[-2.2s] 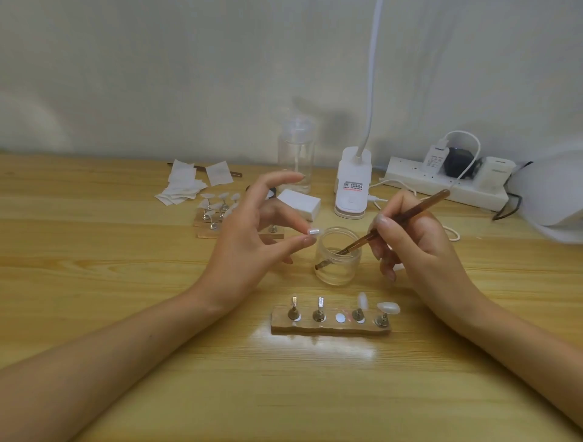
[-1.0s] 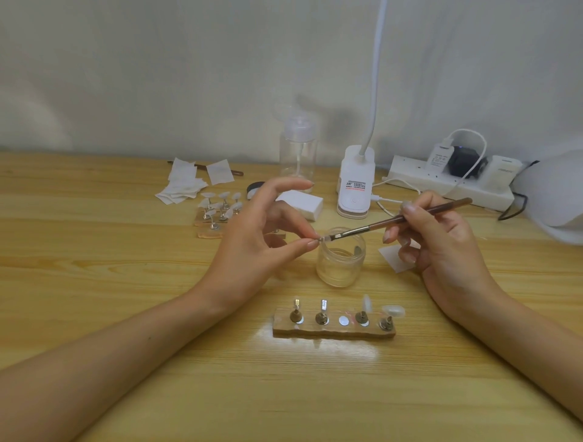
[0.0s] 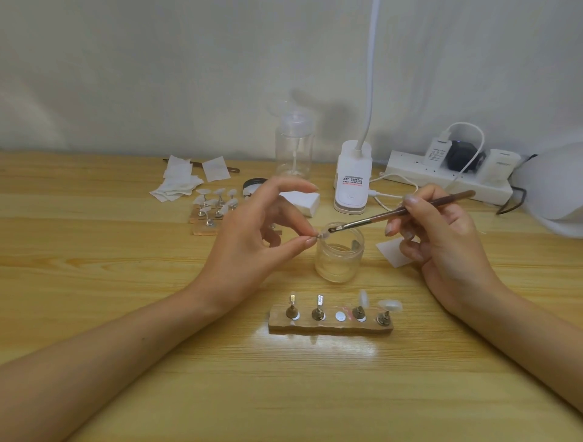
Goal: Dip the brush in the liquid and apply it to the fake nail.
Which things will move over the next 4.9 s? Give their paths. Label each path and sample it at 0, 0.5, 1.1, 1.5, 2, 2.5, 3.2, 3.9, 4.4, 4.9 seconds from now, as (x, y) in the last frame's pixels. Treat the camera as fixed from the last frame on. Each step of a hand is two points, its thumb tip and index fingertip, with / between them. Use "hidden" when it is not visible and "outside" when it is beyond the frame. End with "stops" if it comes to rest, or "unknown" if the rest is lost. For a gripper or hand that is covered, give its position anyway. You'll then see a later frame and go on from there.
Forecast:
left hand: (316, 234)/(314, 187) (314, 236)/(310, 193) (316, 237)/(312, 194) (319, 238)/(314, 195) (323, 244)/(316, 198) stops

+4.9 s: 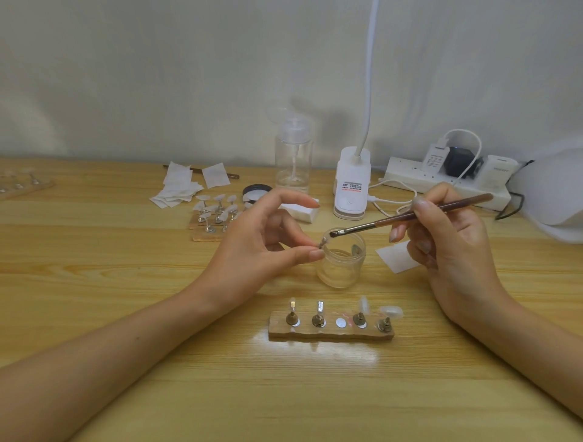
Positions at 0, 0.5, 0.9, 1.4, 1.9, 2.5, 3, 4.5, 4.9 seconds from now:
brown-handled nail brush: (411, 215) (403, 220) (405, 221) (403, 219) stops
right hand: (413, 197)/(423, 213) (404, 199)/(412, 217) (408, 196)/(416, 214) (407, 198)/(416, 216) (410, 201)/(415, 216) (412, 203)/(414, 216) (409, 196)/(416, 216) (407, 197)/(415, 217) (408, 202)/(411, 216)

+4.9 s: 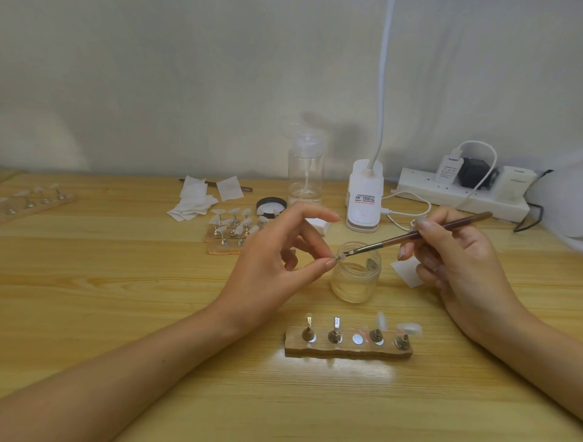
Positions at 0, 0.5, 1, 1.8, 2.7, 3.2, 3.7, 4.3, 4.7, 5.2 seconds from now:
right hand: (425, 217)/(427, 231) (423, 215)/(430, 232) (431, 215)/(434, 231) (431, 212)/(436, 229) (436, 211)/(438, 230) (422, 211)/(431, 230) (428, 207)/(438, 229) (429, 211)/(434, 228) (427, 210)/(437, 232) (432, 212)/(435, 230)

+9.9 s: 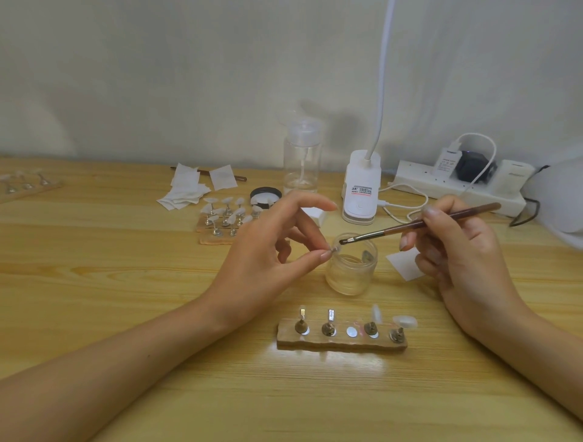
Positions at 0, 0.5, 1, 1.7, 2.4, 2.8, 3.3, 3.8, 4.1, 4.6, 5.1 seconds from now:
brown-handled nail brush: (420, 224) (416, 226) (417, 228) (416, 227) (419, 228) (424, 223) (419, 229) (433, 222) (435, 221) (435, 220) (439, 219)
fake nail on metal stand: (334, 249) (334, 249) (335, 249) (334, 249) (333, 250) (334, 250) (334, 253) (362, 276) (361, 330) (353, 326) (353, 326)
fake nail on metal stand: (373, 321) (373, 321) (373, 321) (373, 321) (373, 321) (373, 321) (373, 321) (373, 321) (373, 321) (373, 321) (390, 320)
left hand: (329, 248)/(331, 208) (330, 248)/(332, 211) (329, 249)/(330, 212) (329, 249)/(330, 214) (329, 250)/(331, 212) (329, 249)/(331, 212) (329, 250)/(333, 212) (366, 271)/(369, 183) (363, 329)/(385, 216) (376, 330)/(403, 224) (399, 307)/(459, 230)
right hand: (430, 205)/(432, 221) (426, 206)/(429, 222) (424, 207)/(427, 222) (425, 210)/(426, 225) (425, 206)/(430, 222) (427, 202)/(436, 221) (425, 209)/(425, 224) (436, 203)/(441, 216) (439, 203)/(447, 217) (442, 202)/(448, 217) (447, 200)/(452, 214)

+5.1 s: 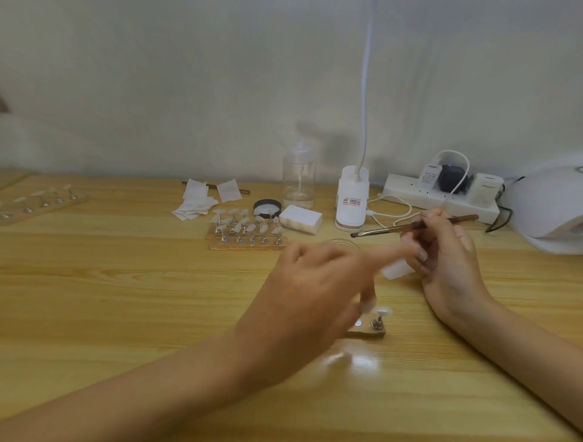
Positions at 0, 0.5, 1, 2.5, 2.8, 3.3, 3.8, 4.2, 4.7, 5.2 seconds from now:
brown-handled nail brush: (414, 226) (391, 239) (392, 232) (395, 230) (394, 229) (393, 231) (396, 231) (402, 228) (402, 228) (396, 231)
fake nail on metal stand: (367, 307) (319, 247) (322, 242) (327, 251) stops
left hand: (373, 295)/(411, 233) (324, 248)/(313, 195) (317, 245)/(309, 199) (320, 249)/(317, 202) stops
right hand: (421, 209)/(424, 221) (385, 223)/(383, 242) (397, 214)/(391, 232) (401, 213)/(404, 228) (401, 212)/(403, 227) (399, 208)/(401, 228) (401, 209)/(405, 229) (405, 206)/(412, 228) (408, 207)/(411, 227) (403, 211)/(405, 230)

